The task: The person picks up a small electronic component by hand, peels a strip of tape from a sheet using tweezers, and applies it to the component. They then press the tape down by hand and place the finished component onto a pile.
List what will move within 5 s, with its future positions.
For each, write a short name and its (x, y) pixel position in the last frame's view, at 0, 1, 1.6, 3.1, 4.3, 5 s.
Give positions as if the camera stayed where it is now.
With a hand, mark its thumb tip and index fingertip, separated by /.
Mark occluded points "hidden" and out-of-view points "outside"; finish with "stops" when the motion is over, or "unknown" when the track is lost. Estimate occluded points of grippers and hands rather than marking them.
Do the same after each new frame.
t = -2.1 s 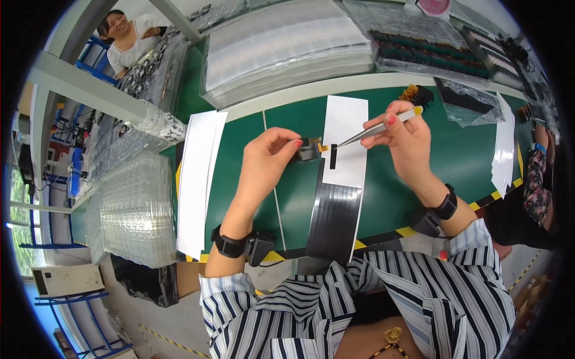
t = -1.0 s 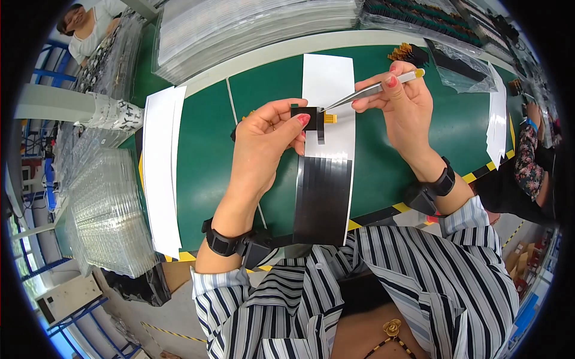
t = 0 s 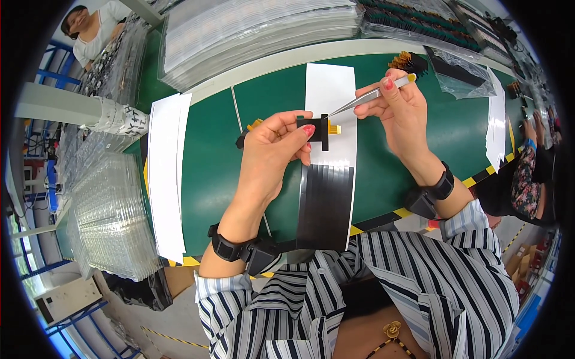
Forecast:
metal tweezers with yellow end: (374, 94) (374, 131) (369, 132) hidden hidden (367, 128)
black component with orange flex cable: (312, 129) (323, 124) (330, 131) (401, 158) (421, 110) hidden
black tape strip: (324, 132) (328, 118) (330, 127) hidden hidden hidden
left hand: (310, 127)/(312, 116) (320, 131)/(311, 130) (318, 136)/(312, 128) (363, 188)/(378, 169) (360, 191)/(370, 171) (333, 199)/(319, 169)
right hand: (392, 79)/(384, 80) (349, 126)/(343, 117) (345, 130)/(343, 124) (410, 171)/(416, 154) (423, 123)/(427, 112) (375, 95)/(360, 123)

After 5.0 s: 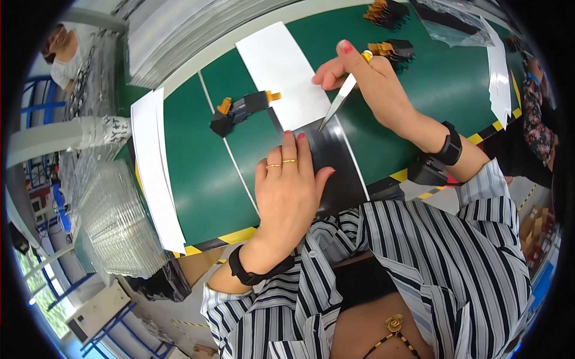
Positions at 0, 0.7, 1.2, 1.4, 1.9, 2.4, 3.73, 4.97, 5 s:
metal tweezers with yellow end: (347, 88) (324, 84) (327, 76) (340, 64) (360, 62) (353, 49) (372, 85) hidden hidden
black component with orange flex cable: (258, 101) (258, 101) (263, 100) (263, 96) (272, 75) (285, 81) (306, 82) (407, 53) (407, 53)
black tape strip: hidden (281, 120) (286, 113) (288, 101) (296, 107) (297, 86) (307, 76) hidden hidden
left hand: (324, 171)/(303, 141) (327, 174)/(306, 142) (256, 112)/(248, 102) (254, 99)/(246, 92) (266, 77)/(265, 65) (277, 84)/(278, 73) (303, 94)/(292, 93) (307, 101)/(306, 84) (304, 102)/(302, 86)
right hand: (349, 49)/(339, 84) (326, 64)/(318, 74) (334, 55)/(322, 64) (349, 44)/(336, 47) (374, 43)/(375, 40) (369, 32)/(367, 33) (332, 82)/(324, 71) (419, 36)/(414, 37) (424, 34)/(419, 34)

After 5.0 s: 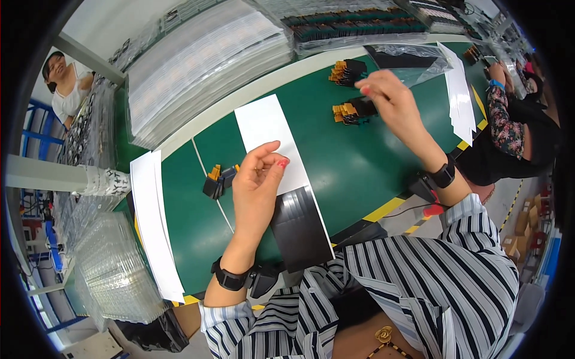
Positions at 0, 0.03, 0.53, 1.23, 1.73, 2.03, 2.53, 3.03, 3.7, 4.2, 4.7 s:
metal tweezers with yellow end: hidden hidden (301, 151) (333, 154) (332, 153) (336, 156) (328, 141) (311, 133) (313, 127) (307, 122) hidden
white backing sheet with black tape strips: (287, 181) (287, 181) (287, 181) (274, 177) stops
black component with orange flex cable: (212, 187) (212, 187) (212, 187) (212, 187) (212, 187) (212, 187) (215, 170) (250, 153) (247, 154) (258, 159) (264, 159)
black tape strip: hidden hidden hidden (303, 187) (301, 187) (311, 192) (297, 188) (270, 175) (273, 167) (270, 158) hidden
left hand: (282, 164)/(280, 148) (280, 165)/(277, 150) (287, 233)/(274, 213) (297, 225)/(289, 200) (296, 225)/(288, 201) (226, 199)/(213, 182) (215, 175)/(213, 165) (246, 156)/(243, 148) (243, 155)/(242, 148) (253, 159)/(251, 151) (257, 161)/(255, 152)
right hand: (371, 88)/(367, 90) (374, 86)/(370, 87) (295, 150)/(290, 158) (335, 144)/(328, 151) (338, 136)/(327, 143) (344, 133)/(331, 144) (335, 121)/(324, 120) (321, 116)/(319, 114) (327, 108)/(322, 109) (319, 105)/(316, 107) unknown

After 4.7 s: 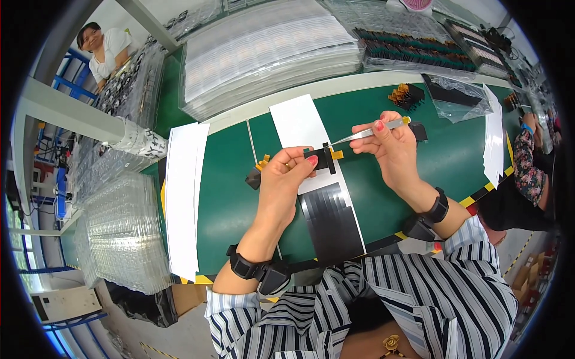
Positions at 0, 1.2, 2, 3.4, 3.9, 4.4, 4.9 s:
metal tweezers with yellow end: hidden (375, 164) hidden (380, 167) (378, 149) (381, 146) (378, 144)
black component with orange flex cable: (319, 158) (337, 160) (417, 129) (409, 133) hidden hidden hidden
black component with orange flex cable: hidden (258, 177) (258, 177) (258, 177) (256, 160) (313, 146) (309, 146)
black tape strip: hidden hidden hidden (346, 197) (338, 187) (336, 177) (341, 182)
left hand: (314, 159)/(312, 150) (326, 169)/(317, 163) (328, 175)/(330, 157) (313, 217)/(310, 194) (268, 160)/(267, 152) (304, 145)/(305, 138) (303, 147)/(302, 140)

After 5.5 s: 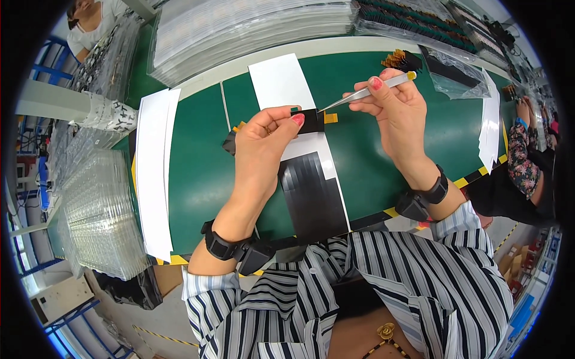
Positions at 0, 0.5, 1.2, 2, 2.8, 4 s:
metal tweezers with yellow end: (367, 92) (366, 91) (364, 91) hidden (375, 130) hidden
black component with orange flex cable: (308, 121) (303, 118) (308, 123) (304, 108) (329, 123) (409, 102)
black tape strip: (320, 121) (321, 124) (322, 127) (309, 98) (326, 118) hidden
left hand: (298, 119)/(297, 109) (293, 115)/(294, 108) (298, 121)/(300, 113) (301, 121)/(298, 118) (309, 131)/(302, 126) (311, 154)/(310, 128)

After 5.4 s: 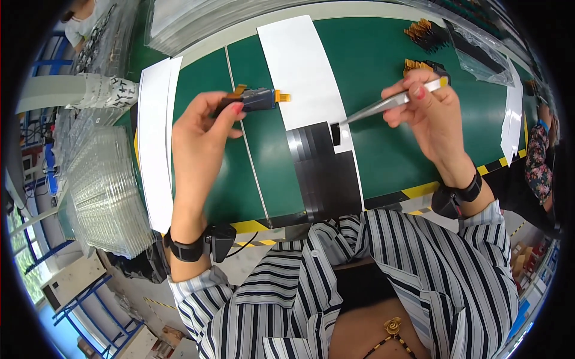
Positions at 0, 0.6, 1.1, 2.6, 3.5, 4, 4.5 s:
metal tweezers with yellow end: (395, 101) (400, 71) (393, 60) (400, 102) (449, 76) (467, 67) (464, 121)
black component with orange flex cable: (229, 103) (304, 74) (311, 82) (344, 90) (314, 106) (446, 75) (436, 139)
black tape strip: (335, 134) (327, 92) (329, 88) (342, 83) hidden hidden hidden
left hand: (238, 107)/(234, 98) (299, 76)/(302, 60) (307, 83)/(311, 67) (324, 99)/(315, 95) (300, 108)/(303, 104) (315, 98)/(315, 73) (310, 139)/(312, 121)
right hand: (416, 75)/(400, 77) (427, 60)/(423, 53) (420, 49)/(414, 44) (363, 94)/(359, 85) (341, 109)/(345, 100) (454, 61)/(447, 58) (478, 88)/(443, 90)

